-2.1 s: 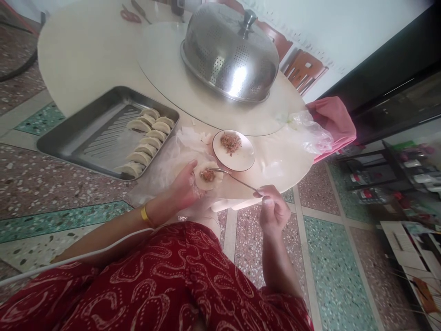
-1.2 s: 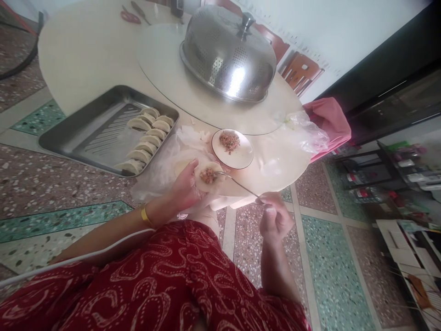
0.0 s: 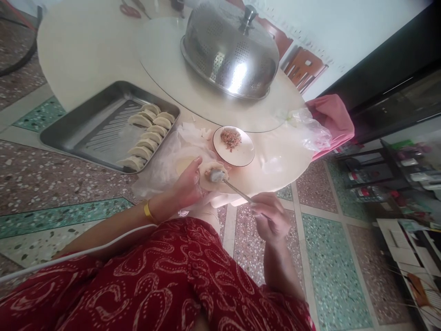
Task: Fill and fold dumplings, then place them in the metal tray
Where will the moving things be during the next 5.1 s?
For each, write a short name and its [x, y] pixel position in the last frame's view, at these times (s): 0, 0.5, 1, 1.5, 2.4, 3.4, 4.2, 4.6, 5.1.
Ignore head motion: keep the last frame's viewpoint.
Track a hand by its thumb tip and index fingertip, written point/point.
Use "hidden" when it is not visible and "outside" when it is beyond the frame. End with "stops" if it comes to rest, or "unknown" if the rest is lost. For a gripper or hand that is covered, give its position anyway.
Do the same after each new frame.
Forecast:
metal spoon: [234, 188] [232, 187] [238, 179] [235, 177] [233, 173] [232, 176] [236, 180] [231, 182] [228, 182]
dumpling wrapper with meat filling: [213, 175] [213, 175] [213, 174] [211, 171] [208, 168] stops
left hand: [204, 160]/[223, 163] [206, 162]/[222, 165] [201, 159]/[221, 161] [198, 158]/[219, 160] [194, 156]/[212, 154] [191, 155]/[209, 151] [194, 155]/[214, 154] [196, 155]/[211, 149] [196, 155]/[212, 150]
right hand: [253, 211]/[248, 209] [250, 205]/[245, 204] [256, 196]/[251, 191] [256, 198]/[251, 192] [254, 198]/[251, 190] [251, 201]/[246, 194] [260, 201]/[256, 197] [252, 199]/[248, 194] [246, 198]/[240, 195]

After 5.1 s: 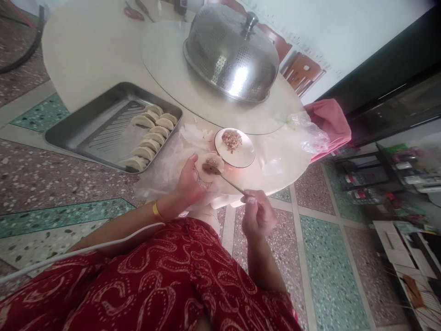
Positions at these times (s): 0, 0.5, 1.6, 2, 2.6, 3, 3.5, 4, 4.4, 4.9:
metal spoon: [230, 182] [238, 163] [241, 158] stops
dumpling wrapper with meat filling: [210, 167] [220, 180] [237, 195] [239, 192] [243, 198] [239, 197] [240, 194] [242, 189] [242, 186] [241, 179]
left hand: [198, 156]/[214, 151] [211, 164]/[229, 167] [230, 180]/[242, 181] [234, 177]/[245, 179] [237, 179]/[253, 185] [232, 174]/[251, 184] [234, 173]/[250, 178] [234, 168]/[251, 174] [230, 166]/[254, 173] [229, 159]/[254, 168]
right hand: [248, 198]/[242, 195] [255, 172]/[251, 169] [293, 176]/[285, 168] [283, 163]/[272, 161] [265, 191]/[244, 177] [273, 198]/[248, 180] [289, 168]/[276, 164] unknown

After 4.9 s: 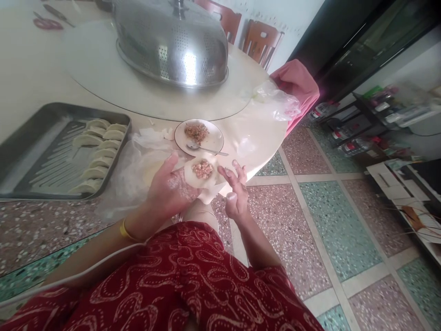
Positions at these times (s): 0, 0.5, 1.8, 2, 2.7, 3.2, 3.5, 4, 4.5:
dumpling wrapper with meat filling: [202, 171] [203, 168] [210, 163] [208, 165] [201, 161] [204, 160] stops
left hand: [181, 153]/[213, 155] [178, 151]/[210, 155] [191, 150]/[214, 146] [191, 151]/[216, 148] [181, 147]/[205, 141] [183, 146]/[208, 143] [186, 147]/[210, 144] [183, 147]/[215, 147] [181, 146]/[209, 146]
right hand: [233, 196]/[228, 168] [230, 207]/[219, 180] [238, 169]/[227, 154] [202, 187]/[196, 165] [198, 203]/[192, 183] [210, 201]/[206, 183] [215, 204]/[208, 185] [226, 199]/[218, 181] [253, 149]/[250, 139]

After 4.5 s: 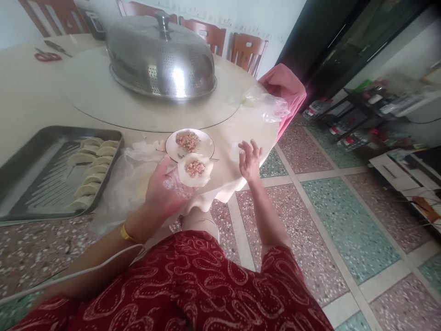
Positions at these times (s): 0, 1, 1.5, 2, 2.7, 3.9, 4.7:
dumpling wrapper with meat filling: [195, 169] [194, 169] [191, 173] [195, 175] [201, 181] [202, 199] [201, 195]
left hand: [168, 157]/[196, 154] [171, 156]/[197, 153] [166, 158]/[196, 157] [172, 159]/[201, 158] [178, 162]/[210, 166] [201, 191]/[208, 195] [205, 192]/[209, 198]
right hand: [243, 152]/[239, 144] [198, 207]/[190, 193] [218, 201]/[211, 182] [223, 195]/[220, 174] [216, 185]/[221, 166] [195, 208]/[196, 216] [205, 202]/[200, 201]

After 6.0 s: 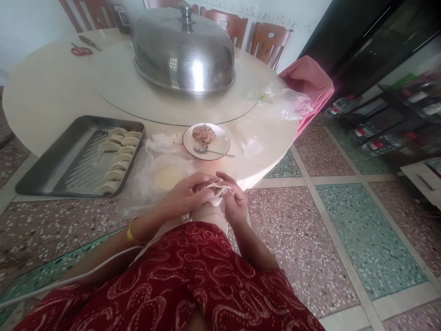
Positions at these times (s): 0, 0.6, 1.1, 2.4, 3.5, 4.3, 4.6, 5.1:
dumpling wrapper with meat filling: [216, 188] [208, 187] [208, 187] [202, 187] [195, 184] [191, 180] stops
left hand: [214, 191]/[217, 183] [206, 184]/[205, 188] [203, 184]/[204, 187] [194, 187]/[194, 189] [191, 187]/[194, 183] [190, 180]/[192, 177] [189, 179]/[192, 181] [180, 181]/[180, 179]
right hand: [222, 189]/[215, 187] [213, 187]/[210, 183] [207, 191]/[208, 185] [208, 187]/[204, 180] [199, 184]/[195, 180] [195, 181]/[195, 172] [192, 188]/[191, 169] [191, 186]/[192, 167]

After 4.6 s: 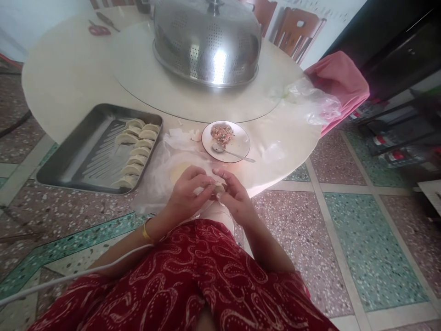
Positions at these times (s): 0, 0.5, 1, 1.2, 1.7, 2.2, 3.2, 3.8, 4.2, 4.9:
left hand: [211, 184]/[213, 185] [202, 184]/[202, 182] [209, 179]/[216, 180] [203, 179]/[211, 181] [208, 193]/[207, 189] [212, 191]/[211, 190] [210, 189]/[209, 188] [211, 196]/[213, 193] [214, 193]/[211, 188] [214, 190]/[215, 189]
right hand: [215, 194]/[214, 173] [214, 192]/[215, 171] [215, 178]/[205, 159] [218, 185]/[212, 167] [223, 188]/[218, 188] [220, 186]/[215, 186] [222, 190]/[215, 183] [220, 189]/[219, 191] [221, 194]/[211, 189] [229, 195]/[225, 190]

